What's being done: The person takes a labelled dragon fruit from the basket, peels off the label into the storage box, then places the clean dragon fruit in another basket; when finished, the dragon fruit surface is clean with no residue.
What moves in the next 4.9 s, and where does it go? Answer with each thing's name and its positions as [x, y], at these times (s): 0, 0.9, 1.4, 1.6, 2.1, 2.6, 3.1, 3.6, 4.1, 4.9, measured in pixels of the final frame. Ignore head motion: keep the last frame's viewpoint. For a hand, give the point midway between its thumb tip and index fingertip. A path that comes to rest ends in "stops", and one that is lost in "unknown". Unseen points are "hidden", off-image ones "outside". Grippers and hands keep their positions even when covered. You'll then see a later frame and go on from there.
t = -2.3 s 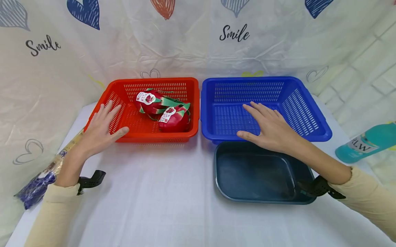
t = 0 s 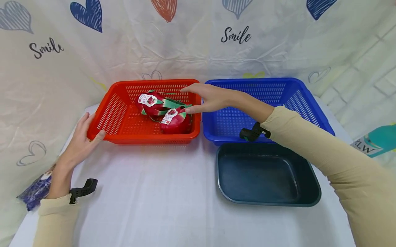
right hand: [188, 101] [174, 95] [173, 106] [172, 109] [173, 116] [176, 121] stops

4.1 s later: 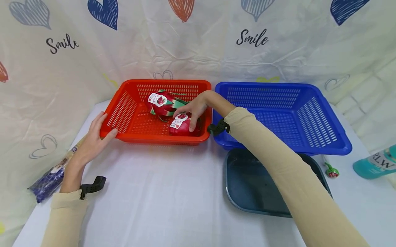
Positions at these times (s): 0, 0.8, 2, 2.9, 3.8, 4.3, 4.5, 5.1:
red dragon fruit with green tips: [185, 125] [185, 124] [180, 124] [170, 119] [166, 111] [164, 111] [162, 111] [159, 113]
white printed fruit label: [179, 121] [179, 120] [173, 120] [165, 107] [162, 100] [163, 99] [161, 100] [160, 101]
right hand: [187, 124] [186, 125] [182, 124] [171, 113] [167, 105] stops

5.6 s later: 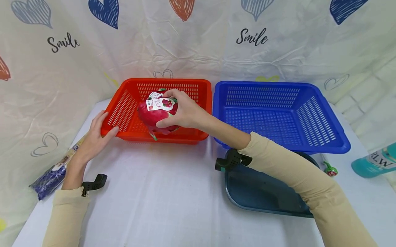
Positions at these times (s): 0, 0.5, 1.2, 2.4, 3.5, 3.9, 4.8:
red dragon fruit with green tips: [159, 115] [157, 121] [158, 122] [152, 144] [161, 181] [170, 173] [173, 178]
white printed fruit label: [160, 104] [159, 109] [159, 110] [152, 133] [161, 169] [170, 163] [172, 172]
right hand: [165, 109] [164, 114] [164, 114] [159, 138] [168, 176] [175, 169] [181, 176]

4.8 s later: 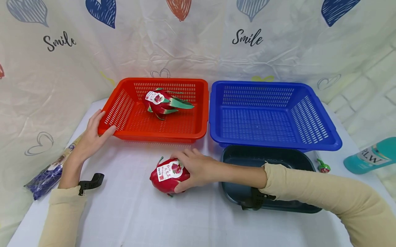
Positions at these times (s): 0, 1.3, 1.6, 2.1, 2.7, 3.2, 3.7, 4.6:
red dragon fruit with green tips: [171, 176] [171, 175] [173, 174] [177, 173] [181, 172] stops
white printed fruit label: [170, 170] [171, 168] [171, 169] [177, 167] [181, 167] [180, 168] stops
left hand: [113, 119] [162, 167] [167, 169] [176, 170] [184, 171] stops
right hand: [178, 174] [181, 172] [182, 173] [186, 173] [186, 168] [183, 166] [180, 168] [180, 163]

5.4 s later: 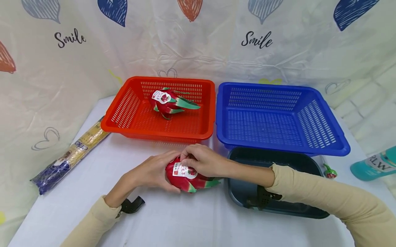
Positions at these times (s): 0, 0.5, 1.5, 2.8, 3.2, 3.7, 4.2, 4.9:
white printed fruit label: [185, 170] [185, 169] [186, 169] [189, 164] [190, 166] [216, 163] [248, 166] [252, 176]
right hand: [187, 164] [187, 161] [187, 164] [188, 159] [189, 159] [215, 158] [247, 162] [252, 171]

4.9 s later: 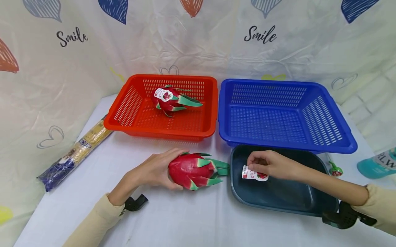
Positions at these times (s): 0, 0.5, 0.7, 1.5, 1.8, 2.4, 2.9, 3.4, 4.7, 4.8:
white printed fruit label: [255, 174] [250, 172] [249, 171] [248, 171] stops
right hand: [255, 169] [251, 167] [250, 166] [248, 166] [248, 167] [250, 168] [251, 173] [252, 173] [276, 149] [284, 142]

